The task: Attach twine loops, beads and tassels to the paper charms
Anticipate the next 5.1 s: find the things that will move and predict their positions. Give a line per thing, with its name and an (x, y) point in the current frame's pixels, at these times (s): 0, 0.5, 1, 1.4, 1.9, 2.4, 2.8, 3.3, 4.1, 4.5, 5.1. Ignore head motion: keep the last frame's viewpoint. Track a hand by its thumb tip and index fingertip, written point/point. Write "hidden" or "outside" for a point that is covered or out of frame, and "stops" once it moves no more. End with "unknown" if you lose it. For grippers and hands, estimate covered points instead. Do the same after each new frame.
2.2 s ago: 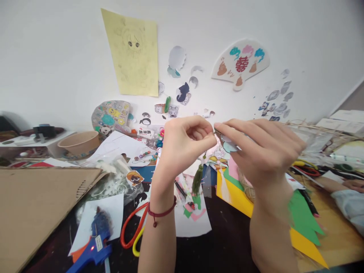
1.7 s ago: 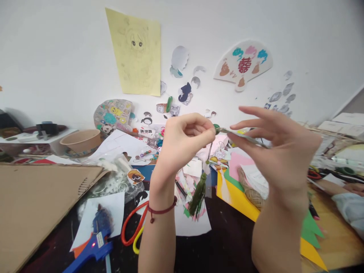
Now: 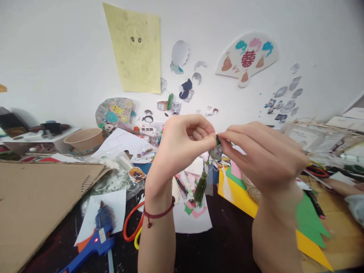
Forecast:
paper charm with green bead and tassel: (217, 149) (227, 141) (227, 142) (228, 142) (200, 183) (229, 133) (239, 138) (239, 138) (236, 132) (231, 139) (213, 178)
left hand: (214, 141)/(217, 140) (211, 131)/(212, 132) (221, 132)/(227, 137) (214, 135)/(225, 141) (213, 131)/(223, 136) (214, 129)/(224, 136) (219, 126)/(227, 138) (223, 129)/(229, 131) (218, 130)/(224, 135) (213, 130)/(220, 135) (227, 127)/(226, 131)
right hand: (223, 138)/(218, 141) (240, 131)/(234, 134) (231, 133)/(229, 135) (227, 135)/(226, 137) (227, 129)/(223, 130) (225, 132)/(220, 125) (237, 125)/(233, 122) (233, 129)/(227, 124) (229, 129)/(225, 128) (225, 130)/(218, 134) (229, 125)/(229, 127)

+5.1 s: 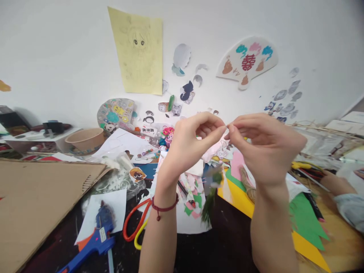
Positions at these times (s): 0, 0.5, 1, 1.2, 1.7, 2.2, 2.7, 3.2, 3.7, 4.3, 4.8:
paper charm with green bead and tassel: (213, 179) (205, 215) (205, 215) (205, 215) (209, 207) (190, 164) (186, 159) (187, 160) (176, 159) (174, 161) (167, 162)
left hand: (227, 129)/(226, 133) (232, 121)/(236, 129) (221, 190)/(219, 192) (201, 215)/(195, 216) (203, 221)/(204, 224) (184, 178)/(183, 177) (173, 169)/(172, 169) (172, 169)/(171, 171) (165, 164)/(168, 171) (162, 166)/(166, 170) (157, 165)/(163, 172)
right hand: (229, 127)/(229, 129) (209, 184)/(208, 180) (198, 194)/(197, 186) (202, 195)/(201, 188) (214, 195)/(211, 192) (187, 162)/(190, 158) (183, 152)/(188, 148) (182, 150)/(184, 145) (164, 160)/(156, 150) (175, 159)/(167, 160) (167, 168)/(160, 163)

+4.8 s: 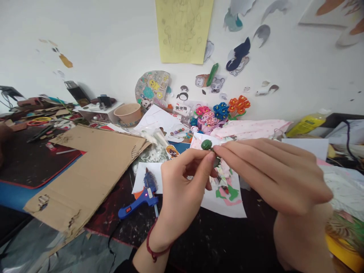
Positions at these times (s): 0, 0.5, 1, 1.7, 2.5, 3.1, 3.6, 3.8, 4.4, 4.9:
left hand: (214, 155)/(220, 163) (211, 154)/(213, 167) (207, 149)/(210, 160) (206, 151)/(208, 168) (207, 154)/(210, 167) (205, 152)/(196, 142) (210, 158)/(210, 162) (211, 156)/(207, 156) (201, 167)/(203, 173) (205, 137)/(224, 133)
right hand: (225, 160)/(218, 154) (221, 162)/(214, 155) (219, 159)/(214, 154) (215, 160)/(206, 154) (214, 153)/(210, 155) (219, 148)/(218, 152) (229, 149)/(228, 153) (227, 146)/(225, 150) (223, 138)/(221, 141) (224, 156)/(225, 165)

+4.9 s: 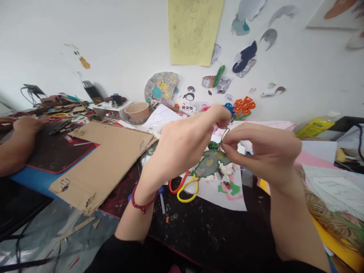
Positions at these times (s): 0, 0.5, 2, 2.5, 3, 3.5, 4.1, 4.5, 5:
paper charm with green bead and tassel: (210, 162) (217, 174) (225, 153) (223, 154) (225, 152) stops
left hand: (209, 127)/(225, 123) (213, 143)/(214, 126) (205, 148)/(210, 155) (195, 141)/(197, 144) (200, 144)/(199, 149) (194, 138)/(193, 143) (205, 149)/(199, 155) (209, 160)/(214, 161) (205, 158)/(211, 158)
right hand: (226, 145)/(226, 151) (231, 154)/(234, 161) (213, 155)/(218, 155) (217, 157)/(223, 158) (221, 153)/(229, 156) (221, 155)/(230, 158) (223, 151)/(228, 155) (223, 152)/(229, 155) (221, 153)/(224, 157)

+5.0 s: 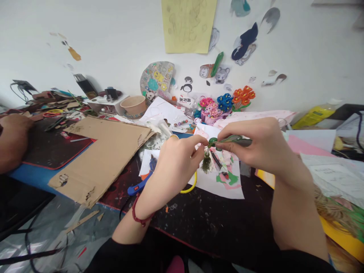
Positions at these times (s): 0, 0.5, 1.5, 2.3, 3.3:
paper charm with green bead and tassel: (222, 141) (216, 142) (220, 136) (218, 135) (213, 137)
left hand: (202, 148)/(208, 148) (203, 147)/(200, 151) (206, 142)/(205, 143) (207, 140)/(206, 139) (199, 132)/(197, 140)
right hand: (218, 143)/(222, 147) (216, 141)/(217, 146) (212, 139)/(215, 140) stops

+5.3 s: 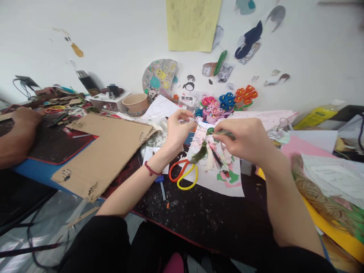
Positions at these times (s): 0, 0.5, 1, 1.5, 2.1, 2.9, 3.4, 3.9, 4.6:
paper charm with green bead and tassel: (216, 133) (216, 136) (217, 137) (219, 135) (217, 130) (212, 124) (210, 124) (208, 128) (204, 127)
left hand: (195, 126)/(194, 120) (195, 133)/(202, 137) (213, 151)/(199, 144) (209, 137)/(205, 139) (207, 131)/(204, 133) (207, 130)/(205, 131) (203, 134)/(197, 143) (211, 132)/(196, 142) (204, 129)/(199, 135)

